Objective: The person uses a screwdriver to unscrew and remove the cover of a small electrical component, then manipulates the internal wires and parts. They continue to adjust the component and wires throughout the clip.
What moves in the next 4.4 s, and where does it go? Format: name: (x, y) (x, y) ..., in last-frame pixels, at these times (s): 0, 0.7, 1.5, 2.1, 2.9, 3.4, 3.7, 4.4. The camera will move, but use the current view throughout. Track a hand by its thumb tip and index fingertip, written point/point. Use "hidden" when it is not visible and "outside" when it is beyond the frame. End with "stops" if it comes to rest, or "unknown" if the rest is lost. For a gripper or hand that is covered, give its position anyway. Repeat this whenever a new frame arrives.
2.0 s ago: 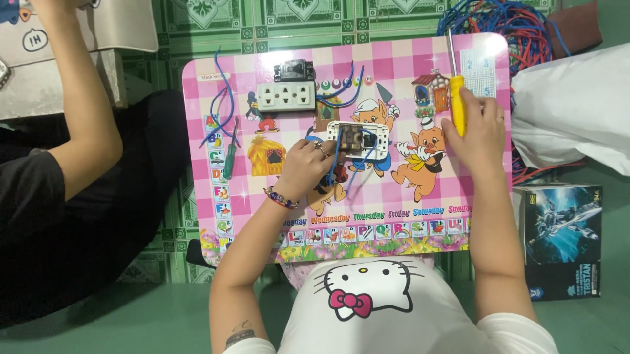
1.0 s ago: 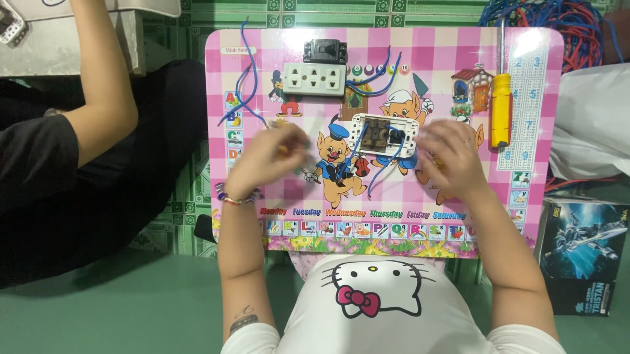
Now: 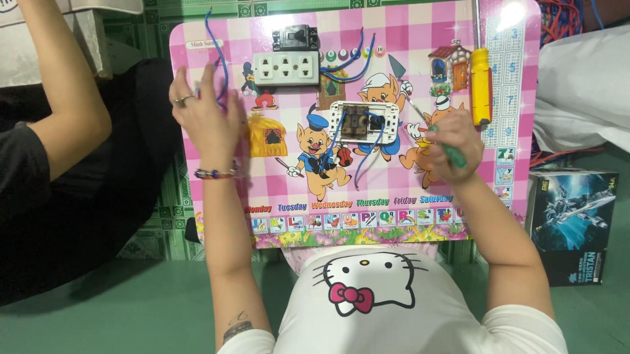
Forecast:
green-handled screwdriver: (439, 138) (437, 128) (431, 133) (415, 124) (434, 118) (434, 121) (435, 121) (415, 113)
open white socket plate with brown module and blue wires: (363, 123) (363, 123) (363, 123) (351, 132) (356, 133) (361, 130) (363, 133) (360, 109)
pair of loose blue wires: (220, 71) (225, 92) (242, 105) (243, 87) stops
left hand: (231, 89)/(213, 64) (207, 104)/(198, 87) (263, 93)/(252, 93) (348, 169)/(338, 113) (339, 159)/(353, 111) (357, 151)/(354, 101) (355, 152)/(360, 114) (337, 117)/(326, 115)
right hand: (434, 147)/(428, 140) (434, 135)/(426, 132) (433, 139)/(428, 132) (409, 132)/(401, 127) (434, 115)/(435, 115) (438, 120)/(441, 119) (440, 121)/(442, 119) (400, 126)/(400, 120)

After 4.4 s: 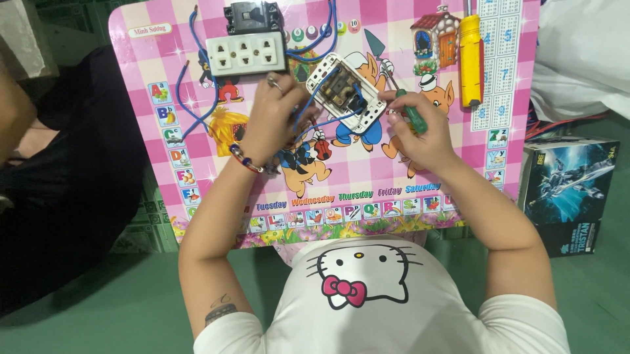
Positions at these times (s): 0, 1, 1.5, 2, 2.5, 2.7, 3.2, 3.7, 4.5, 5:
green-handled screwdriver: (405, 100) (395, 127) (417, 104) (419, 107) (431, 128) (422, 130) (417, 135) (406, 153) (418, 131) (434, 134)
open white socket plate with brown module and blue wires: (345, 93) (335, 109) (352, 99) (350, 90) (355, 102) (355, 101) (357, 105) (356, 117) (358, 103) (358, 107)
left hand: (319, 105)/(307, 103) (318, 128)/(324, 118) (347, 148)/(354, 123) (345, 125)/(328, 103) (331, 118)/(327, 89) (333, 118)/(329, 89) (338, 125)/(338, 94) (334, 135)/(339, 106) (345, 130)/(335, 104) (344, 129)/(336, 106)
right hand: (389, 113)/(389, 106) (381, 131)/(378, 132) (420, 113)/(400, 110) (424, 115)/(422, 96) (433, 129)/(436, 128) (423, 130)/(429, 134) (417, 141)/(421, 147) (410, 159)/(416, 172) (417, 130)/(425, 134) (441, 138)/(439, 130)

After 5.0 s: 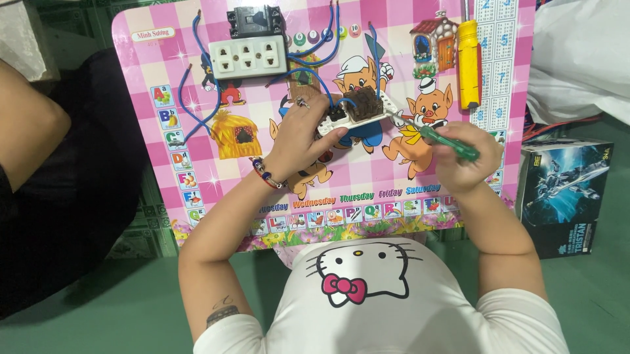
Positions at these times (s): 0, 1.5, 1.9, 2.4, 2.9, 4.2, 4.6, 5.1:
green-handled screwdriver: (433, 136) (420, 139) (415, 137) (413, 133) (418, 134) (418, 151) (427, 151) (430, 144)
open white socket plate with brown module and blue wires: (358, 110) (359, 112) (362, 113) (361, 111) (361, 114) (358, 123) stops
left hand: (344, 132)/(336, 109) (351, 133)/(334, 119) (360, 137)/(340, 116) (358, 135)/(340, 115) (355, 136)/(337, 120) (343, 135)/(337, 124) (343, 139)/(340, 123) (347, 131)/(346, 122)
right hand: (441, 140)/(438, 132) (428, 145)/(428, 143) (423, 144)/(422, 142) (418, 140)/(422, 135) (416, 144)/(430, 137) (423, 164)/(424, 161) (435, 179)/(435, 172) (452, 159)/(449, 148)

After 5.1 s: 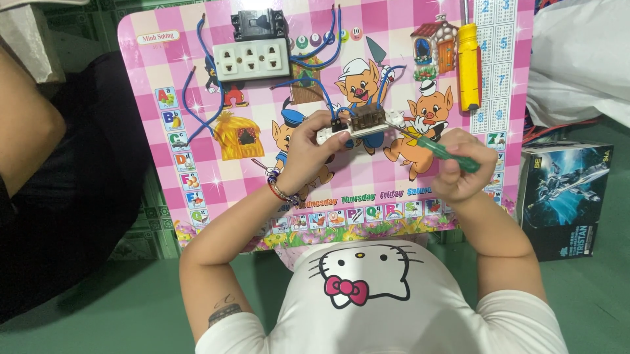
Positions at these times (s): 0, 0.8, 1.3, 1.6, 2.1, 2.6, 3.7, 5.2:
green-handled screwdriver: (431, 147) (421, 140) (420, 139) (419, 138) (407, 127) (422, 75) (431, 84) (424, 80)
open white socket plate with brown module and blue wires: (360, 124) (359, 120) (359, 119) (358, 118) (351, 107) (360, 87) (360, 80) (358, 81)
left hand: (349, 134)/(348, 124) (354, 137)/(341, 116) (353, 138)/(341, 116) (354, 137)/(339, 117) (351, 125)/(332, 105) (354, 99)/(341, 86) (350, 91)/(339, 82) (351, 91)/(339, 81)
right hand: (453, 161)/(450, 150) (431, 151)/(435, 144) (430, 151)/(434, 144) (428, 148)/(433, 142) (407, 141)/(417, 130) (405, 80)/(419, 71) (436, 81)/(446, 78) (429, 81)/(439, 69)

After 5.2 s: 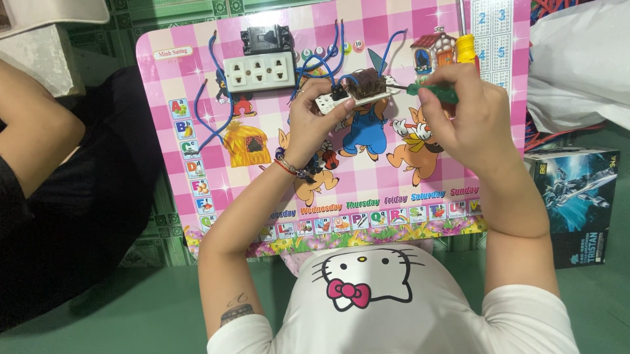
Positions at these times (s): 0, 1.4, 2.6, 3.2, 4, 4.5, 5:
green-handled screwdriver: (419, 90) (427, 101) (428, 105) (430, 105) (421, 108) stops
right hand: (424, 91)/(434, 80) (433, 105)/(445, 101) (440, 106)/(446, 107) (446, 103)/(451, 104) (426, 115)/(436, 108) stops

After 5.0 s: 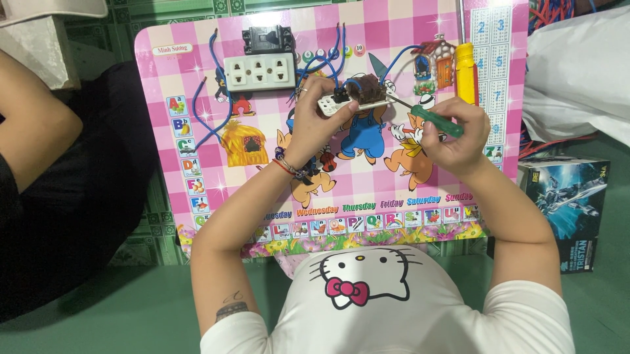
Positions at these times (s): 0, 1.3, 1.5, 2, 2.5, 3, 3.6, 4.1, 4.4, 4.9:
green-handled screwdriver: (422, 113) (437, 105) (434, 105) (464, 106) (420, 114) (416, 117) (413, 118) (420, 120) (468, 111) (445, 124)
open white socket plate with brown module and blue wires: (358, 95) (358, 95) (358, 94) (362, 95) (370, 108) (368, 105) (368, 106) (372, 106) (369, 102) (370, 102)
left hand: (356, 103)/(341, 93) (358, 104)/(342, 95) (358, 103)/(342, 95) (360, 104)/(344, 93) (380, 123)/(358, 103) (377, 120)/(355, 102) (377, 122)/(356, 103) (377, 121)/(355, 102) (366, 111)/(352, 98) (362, 105)/(351, 97)
right hand: (425, 120)/(439, 114) (450, 106)/(465, 97) (445, 111)/(463, 99) (487, 100)/(487, 98) (399, 108)/(400, 103) (402, 107)/(402, 106) (398, 107)/(402, 108) (402, 111)/(407, 112) (477, 125)/(466, 105) (451, 115)/(456, 127)

